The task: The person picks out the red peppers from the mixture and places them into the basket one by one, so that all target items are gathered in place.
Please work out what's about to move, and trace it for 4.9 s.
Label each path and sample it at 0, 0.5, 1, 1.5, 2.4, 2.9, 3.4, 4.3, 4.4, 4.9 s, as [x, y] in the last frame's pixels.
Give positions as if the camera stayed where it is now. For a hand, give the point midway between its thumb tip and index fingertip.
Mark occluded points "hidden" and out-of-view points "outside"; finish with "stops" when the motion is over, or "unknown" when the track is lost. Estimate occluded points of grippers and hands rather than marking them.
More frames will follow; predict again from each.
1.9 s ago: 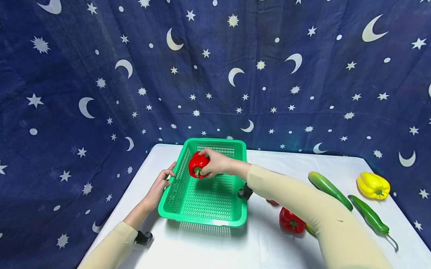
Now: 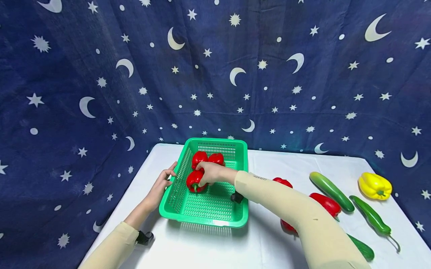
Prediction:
red bell pepper: [283, 183] [283, 183] [283, 183] [283, 183] [283, 183] [283, 183] [284, 194] [284, 182] stops
right hand: [198, 179] [197, 177] [201, 174] [212, 160] [265, 161] [285, 177] [284, 187] [283, 179] stops

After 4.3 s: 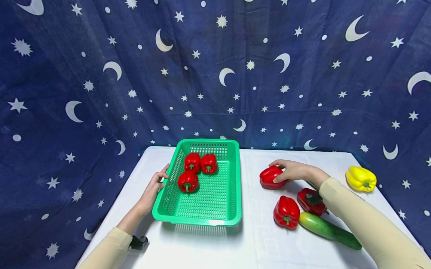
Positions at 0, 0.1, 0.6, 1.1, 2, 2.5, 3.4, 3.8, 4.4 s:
red bell pepper: [273, 178] [273, 178] [270, 178] [268, 180] [269, 182] [269, 184] [268, 179] [269, 169] [261, 157]
right hand: [274, 176] [274, 175] [273, 176] [270, 178] [269, 181] [270, 183] [269, 177] [271, 168] [264, 155]

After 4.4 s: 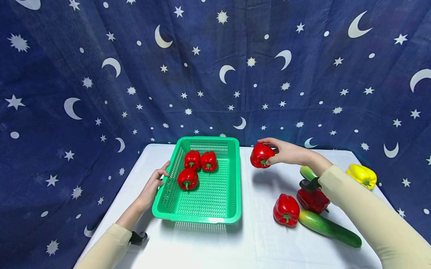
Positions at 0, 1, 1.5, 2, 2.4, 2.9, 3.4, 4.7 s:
red bell pepper: [262, 155] [225, 159] [213, 168] [208, 177] stops
right hand: [264, 153] [225, 157] [213, 167] [207, 175] [205, 179] [205, 180] [208, 179] [211, 167]

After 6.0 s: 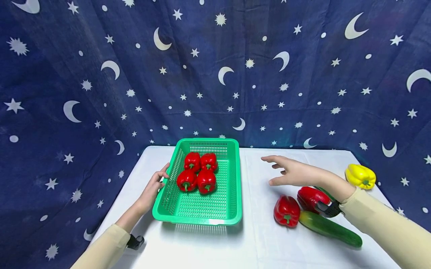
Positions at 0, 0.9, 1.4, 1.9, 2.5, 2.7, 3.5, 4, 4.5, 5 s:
red bell pepper: [287, 211] [287, 211] [286, 211] [282, 209] [280, 208] [280, 208] [280, 208] [280, 208] [280, 208] [279, 195]
right hand: [267, 172] [286, 206] [288, 210] [283, 206] [280, 204] [280, 204] [281, 205] [281, 205] [281, 205] [281, 192]

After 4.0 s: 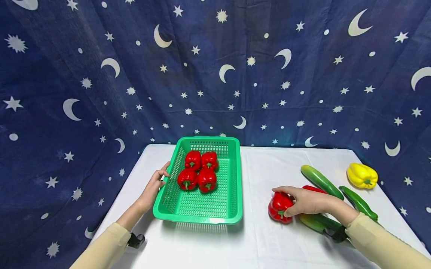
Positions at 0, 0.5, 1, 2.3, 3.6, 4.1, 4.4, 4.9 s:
red bell pepper: [281, 208] [281, 207] [281, 195] [234, 165] [195, 180] [187, 189] [185, 194] [182, 199]
right hand: [282, 205] [282, 205] [282, 192] [234, 162] [195, 177] [185, 186] [183, 191] [181, 196]

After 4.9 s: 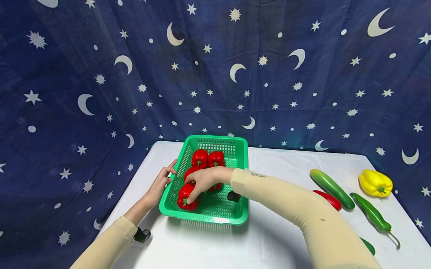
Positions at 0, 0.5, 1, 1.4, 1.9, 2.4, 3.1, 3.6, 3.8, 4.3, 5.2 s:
right hand: [188, 194] [189, 197] [190, 198] [191, 198] [191, 196] [198, 188] [228, 177] [265, 171] [276, 174] [302, 187] [331, 201]

